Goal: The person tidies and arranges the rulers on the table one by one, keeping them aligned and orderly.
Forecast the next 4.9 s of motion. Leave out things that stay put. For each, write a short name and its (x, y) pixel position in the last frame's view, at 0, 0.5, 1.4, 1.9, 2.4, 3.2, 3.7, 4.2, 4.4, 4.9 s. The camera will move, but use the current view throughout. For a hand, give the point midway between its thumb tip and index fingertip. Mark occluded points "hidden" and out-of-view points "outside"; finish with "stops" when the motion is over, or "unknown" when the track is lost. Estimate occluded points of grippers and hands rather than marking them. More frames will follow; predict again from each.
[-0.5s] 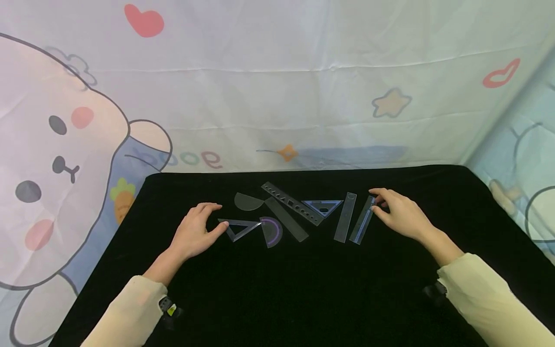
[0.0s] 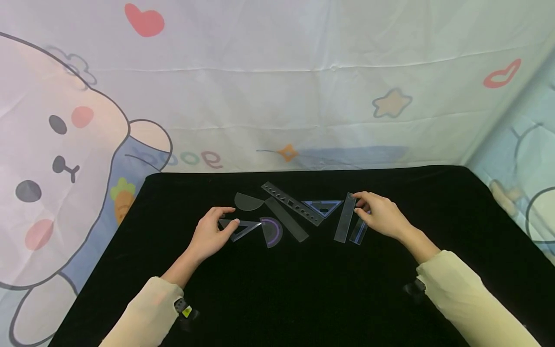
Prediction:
long frosted plastic ruler: (286, 219) (286, 219) (286, 219) (286, 219) (286, 219) (286, 219) (289, 220) (287, 220) (286, 219) (274, 221)
left hand: (237, 212) (247, 212) (272, 213) (279, 218) (281, 218) (281, 219) (280, 219) (277, 218) (276, 217) (266, 210)
right hand: (347, 201) (332, 203) (308, 210) (298, 215) (294, 214) (292, 216) (291, 217) (290, 218) (288, 218) (280, 223)

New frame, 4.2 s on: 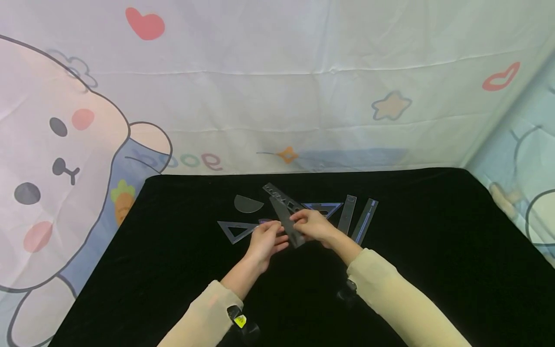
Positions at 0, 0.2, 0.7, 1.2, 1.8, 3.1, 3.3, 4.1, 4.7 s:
long frosted plastic ruler: (287, 222) (285, 222) (274, 224) (265, 230) (251, 236) (214, 247) (210, 250) (190, 257) (177, 262)
left hand: (277, 220) (276, 219) (265, 212) (256, 213) (245, 217) (214, 227) (211, 228) (194, 235) (182, 240)
right hand: (290, 220) (288, 220) (279, 225) (271, 233) (256, 240) (221, 253) (217, 255) (198, 260) (182, 265)

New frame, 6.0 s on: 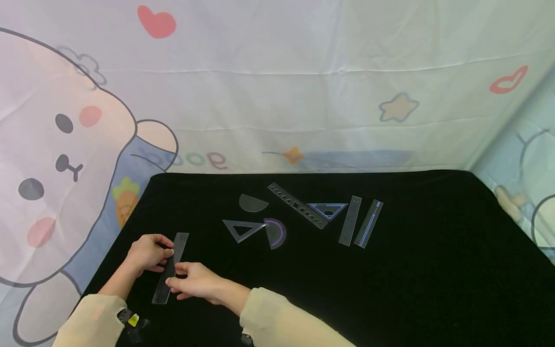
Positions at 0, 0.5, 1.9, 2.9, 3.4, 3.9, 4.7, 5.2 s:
left hand: (177, 245) (177, 247) (216, 216) (254, 204) (271, 205) (284, 206) (290, 205) (291, 203)
right hand: (177, 267) (178, 266) (232, 224) (275, 194) (290, 189) (295, 192) (301, 193) (300, 195)

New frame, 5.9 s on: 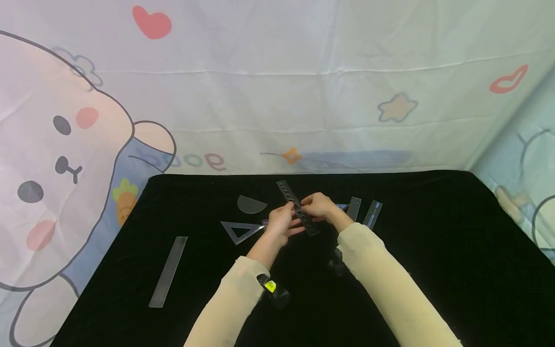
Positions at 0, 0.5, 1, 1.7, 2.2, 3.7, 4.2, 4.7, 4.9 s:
stencil ruler with cut-out shapes: (297, 207) (297, 207) (294, 206) (281, 210) (273, 215) (243, 239) (231, 244) (219, 249) (214, 251)
left hand: (289, 202) (289, 203) (284, 203) (274, 206) (268, 209) (241, 231) (229, 237) (217, 241) (213, 243)
right hand: (298, 204) (297, 205) (295, 206) (282, 210) (275, 216) (251, 218) (240, 223) (228, 228) (224, 229)

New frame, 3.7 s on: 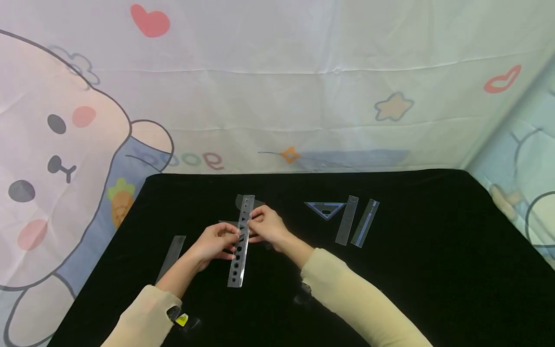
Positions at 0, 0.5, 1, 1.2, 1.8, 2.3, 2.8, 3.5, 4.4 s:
stencil ruler with cut-out shapes: (242, 238) (230, 243) (217, 248) (213, 250) (199, 256) (194, 260) (190, 260) stops
left hand: (240, 230) (227, 236) (215, 240) (211, 242) (199, 248) (193, 252) (190, 253) (189, 253) (190, 246)
right hand: (249, 217) (238, 221) (227, 227) (223, 228) (212, 233) (208, 236) (204, 238) stops

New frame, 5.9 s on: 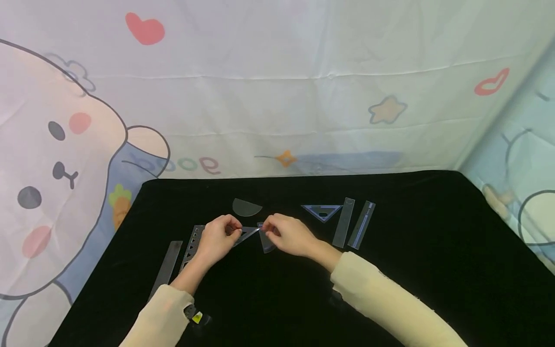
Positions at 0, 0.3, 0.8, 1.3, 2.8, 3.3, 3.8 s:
left hand: (241, 226) (255, 224) (276, 220) (296, 220) (328, 217) (334, 219) (334, 218)
right hand: (264, 228) (279, 222) (306, 213) (328, 209) (348, 211) stops

